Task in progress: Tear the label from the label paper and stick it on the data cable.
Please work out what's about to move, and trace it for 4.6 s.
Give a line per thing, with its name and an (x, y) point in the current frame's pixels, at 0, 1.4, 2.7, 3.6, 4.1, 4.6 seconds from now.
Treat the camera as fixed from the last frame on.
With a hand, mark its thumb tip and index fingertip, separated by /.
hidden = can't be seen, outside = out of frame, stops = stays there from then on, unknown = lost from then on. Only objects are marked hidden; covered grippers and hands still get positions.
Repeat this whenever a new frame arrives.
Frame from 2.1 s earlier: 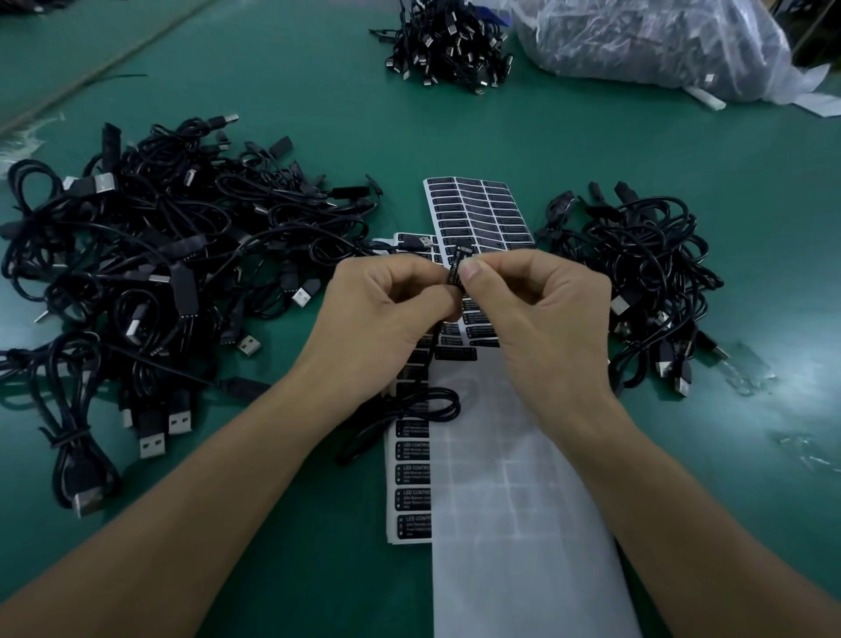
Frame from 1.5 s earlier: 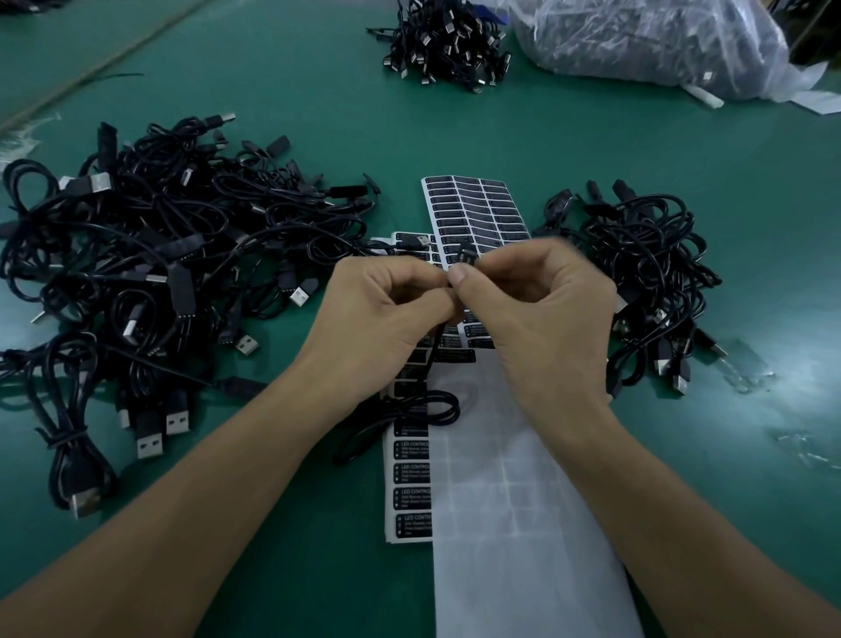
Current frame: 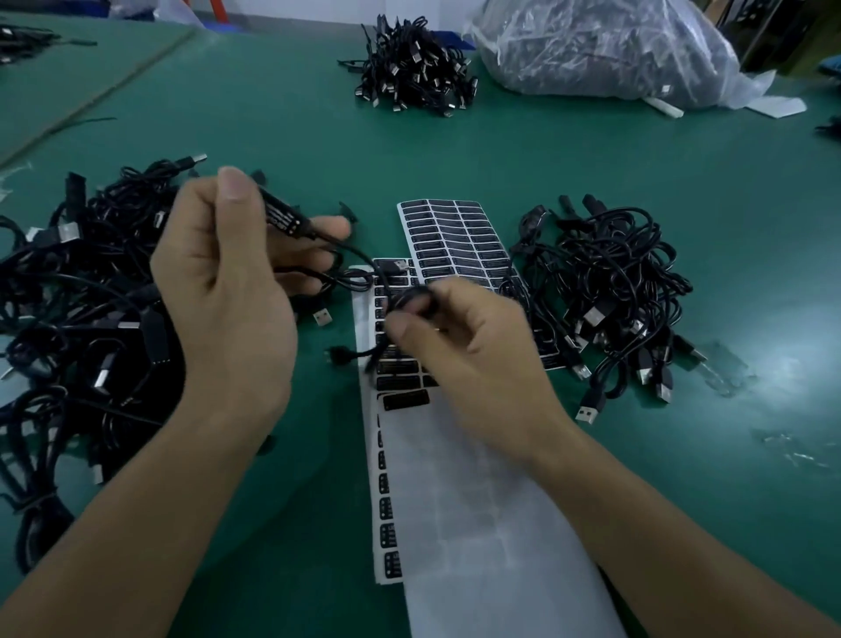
black USB cable: hidden (258, 132) (420, 313) (396, 308) (353, 284) (401, 304)
small black label: (406, 399) (406, 399) (406, 399) (416, 366) (421, 346) (430, 333)
white backing sheet: (486, 520) (486, 520) (486, 520) (462, 508) (450, 491) (437, 492)
left hand: (224, 177)/(274, 212) (264, 167)/(254, 128) (413, 304)/(412, 317) (433, 335)/(394, 341) (422, 346)/(343, 314) (440, 349)/(397, 339)
right hand: (392, 320)/(393, 324) (450, 288)/(460, 268) (425, 314)/(438, 292) (411, 429)/(425, 381) (418, 362)/(424, 326) (436, 326)/(445, 308)

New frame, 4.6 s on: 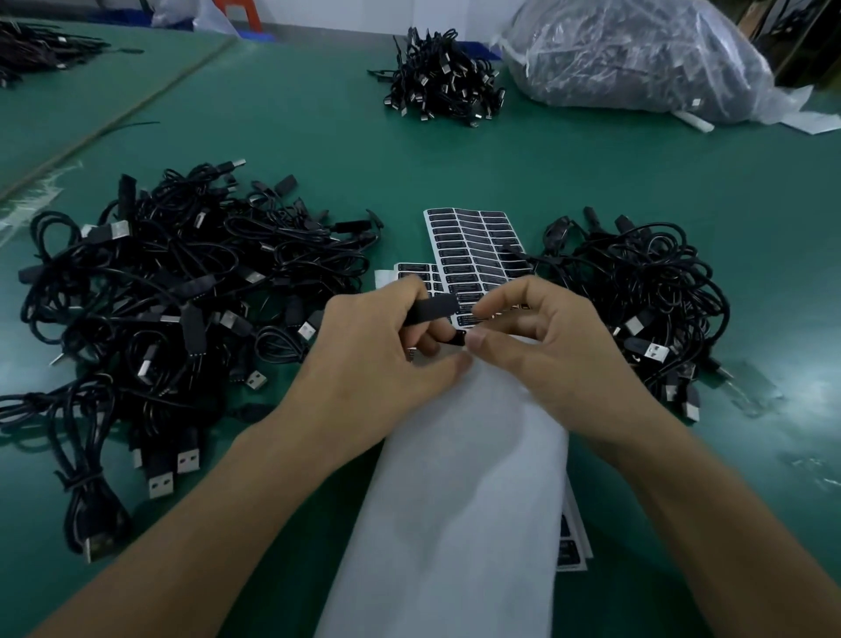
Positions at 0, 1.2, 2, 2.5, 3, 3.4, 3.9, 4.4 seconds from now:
black USB cable: (427, 309) (404, 298) (405, 295) (389, 289) (370, 278) (378, 278) (422, 280) (450, 303)
small black label: (455, 338) (454, 330) (448, 319) (448, 332) (440, 322) (434, 315) (461, 289) (468, 281)
white backing sheet: (460, 493) (462, 486) (402, 492) (482, 469) (485, 479) stops
left hand: (464, 355)/(422, 343) (423, 321)/(369, 335) (446, 337)/(385, 336) (428, 326)/(376, 331) (415, 315)/(365, 318) (425, 309)/(378, 321) (403, 282)/(425, 324) (445, 313)/(476, 327)
right hand: (460, 332)/(470, 315) (477, 326)/(482, 328) (465, 321)/(487, 319) (511, 310)/(489, 309) (439, 333)/(450, 320) (440, 323)/(444, 317) (464, 295)/(464, 298) (475, 289)/(468, 290)

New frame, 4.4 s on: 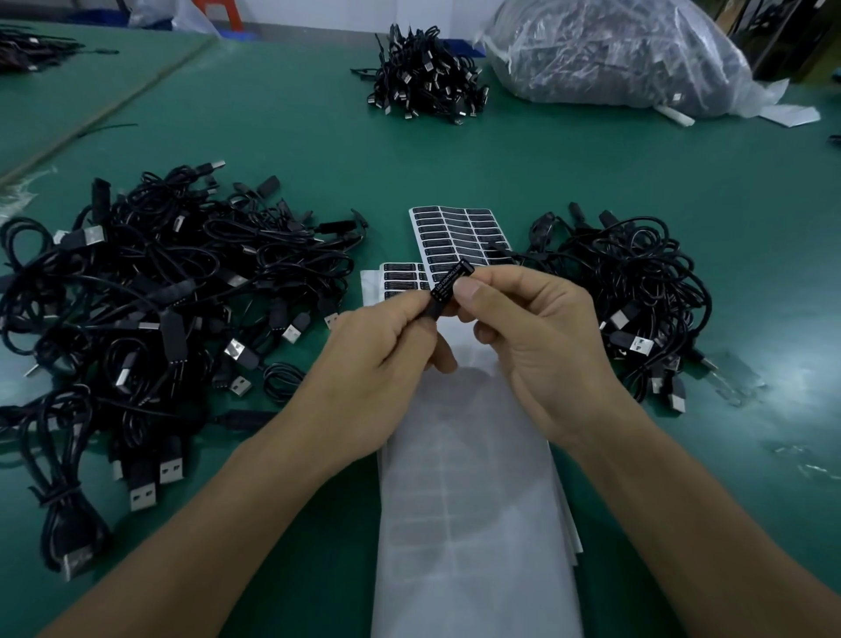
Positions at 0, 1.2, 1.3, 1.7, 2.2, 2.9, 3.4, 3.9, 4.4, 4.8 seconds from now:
black USB cable: (435, 303) (440, 305) (440, 305) (441, 305) (444, 301) (445, 301) (446, 302) (444, 297) (448, 290) (451, 290)
left hand: (430, 313)/(462, 326) (444, 320)/(457, 306) (444, 321)/(456, 307) (446, 321)/(458, 307) (443, 315)/(458, 316) (439, 314)/(454, 318) (441, 316)/(459, 316) (437, 313)/(454, 316) (436, 315)/(448, 326) (439, 315)/(448, 324)
right hand: (459, 288)/(452, 288) (457, 294)/(456, 298) (456, 293)/(454, 298) (455, 296)/(456, 301) (453, 297)/(457, 298) (453, 298)/(458, 303) (453, 297)/(457, 300) (445, 297)/(452, 302) (439, 296)/(476, 304) (444, 298)/(444, 252)

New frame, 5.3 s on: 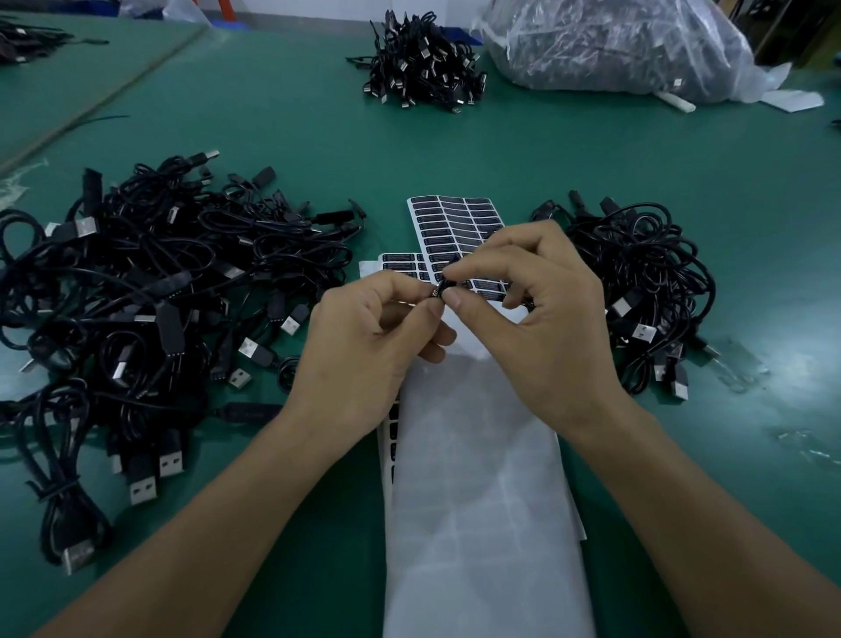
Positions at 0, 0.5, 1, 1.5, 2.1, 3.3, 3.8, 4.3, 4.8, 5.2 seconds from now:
black USB cable: (443, 288) (438, 283) (441, 276) (436, 272) (442, 284) stops
left hand: (433, 302)/(446, 306) (431, 295)/(449, 293) (432, 294)/(447, 288) (432, 302)/(463, 290) (439, 306)/(454, 300) (438, 310)/(450, 307) (440, 306)/(456, 303) (437, 302)/(459, 297) (439, 304)/(456, 299) (440, 302)/(451, 296)
right hand: (453, 288)/(447, 272) (445, 289)/(430, 268) (449, 284)/(477, 251) (461, 280)/(481, 253) (456, 278)/(494, 254) (451, 283)/(488, 266) (450, 286)/(492, 266) (454, 285)/(492, 271) stops

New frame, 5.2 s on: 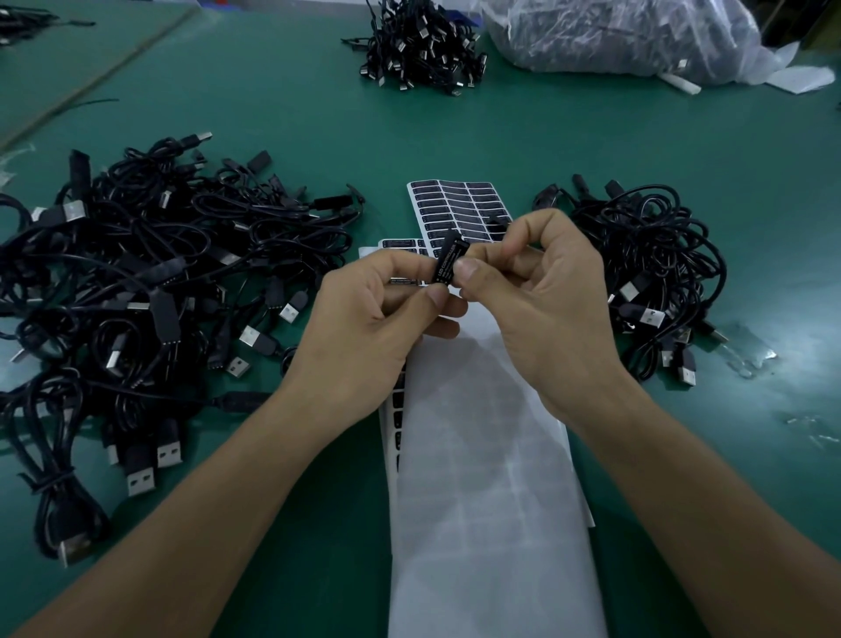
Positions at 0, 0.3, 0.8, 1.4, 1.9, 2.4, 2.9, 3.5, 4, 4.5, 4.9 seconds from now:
black USB cable: (445, 264) (446, 266) (445, 268) (446, 267) (447, 269) (447, 269) (448, 262) (440, 264) (444, 256) (432, 267) (337, 367)
left hand: (443, 287)/(455, 280) (445, 288)/(455, 279) (444, 290)/(456, 281) (446, 290)/(457, 276) (449, 292)/(456, 279) (450, 291)/(457, 276) (452, 282)/(462, 274) (431, 276)/(448, 270) (434, 275)/(451, 277) (445, 272)/(472, 269) (325, 220)/(352, 258)
right hand: (461, 267)/(499, 256) (460, 267)/(501, 256) (460, 268)/(501, 254) (458, 268)/(502, 258) (459, 270)/(508, 257) (460, 267)/(509, 259) (457, 273)/(509, 265) (447, 274)/(492, 274) (436, 260)/(467, 227) (455, 247)/(435, 253) (434, 331)/(469, 271)

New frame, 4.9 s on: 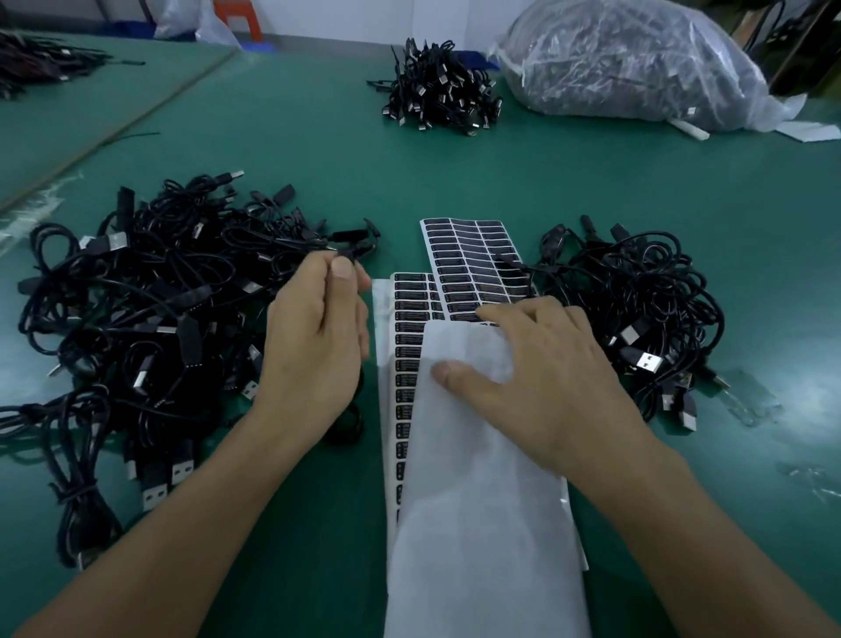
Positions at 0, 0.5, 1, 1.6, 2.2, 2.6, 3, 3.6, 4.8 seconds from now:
black USB cable: (344, 395) (322, 422) (245, 365) (206, 380) (294, 406) (347, 409) (393, 353) (638, 181) hidden
white backing sheet: (484, 480) (456, 457) (340, 399) (298, 417) (383, 445) (405, 451) (391, 489) stops
stack of black label sheets: (410, 381) (410, 381) (458, 435) (452, 439) (514, 414) (480, 445) (487, 459) stops
left hand: (341, 257)/(364, 293) (441, 344)/(352, 320) (274, 304)/(222, 283) (234, 319)/(185, 293) (315, 325)/(272, 302) (388, 317)/(355, 309) (368, 179)/(356, 220) (470, 296)/(432, 279) (318, 272)/(315, 266)
right hand: (438, 364)/(475, 306) (437, 340)/(452, 278) (384, 387)/(435, 335) (387, 404)/(430, 346) (484, 329)/(446, 309) (415, 366)/(399, 323) (326, 372)/(366, 352) (607, 187)/(608, 231) (441, 332)/(465, 297)

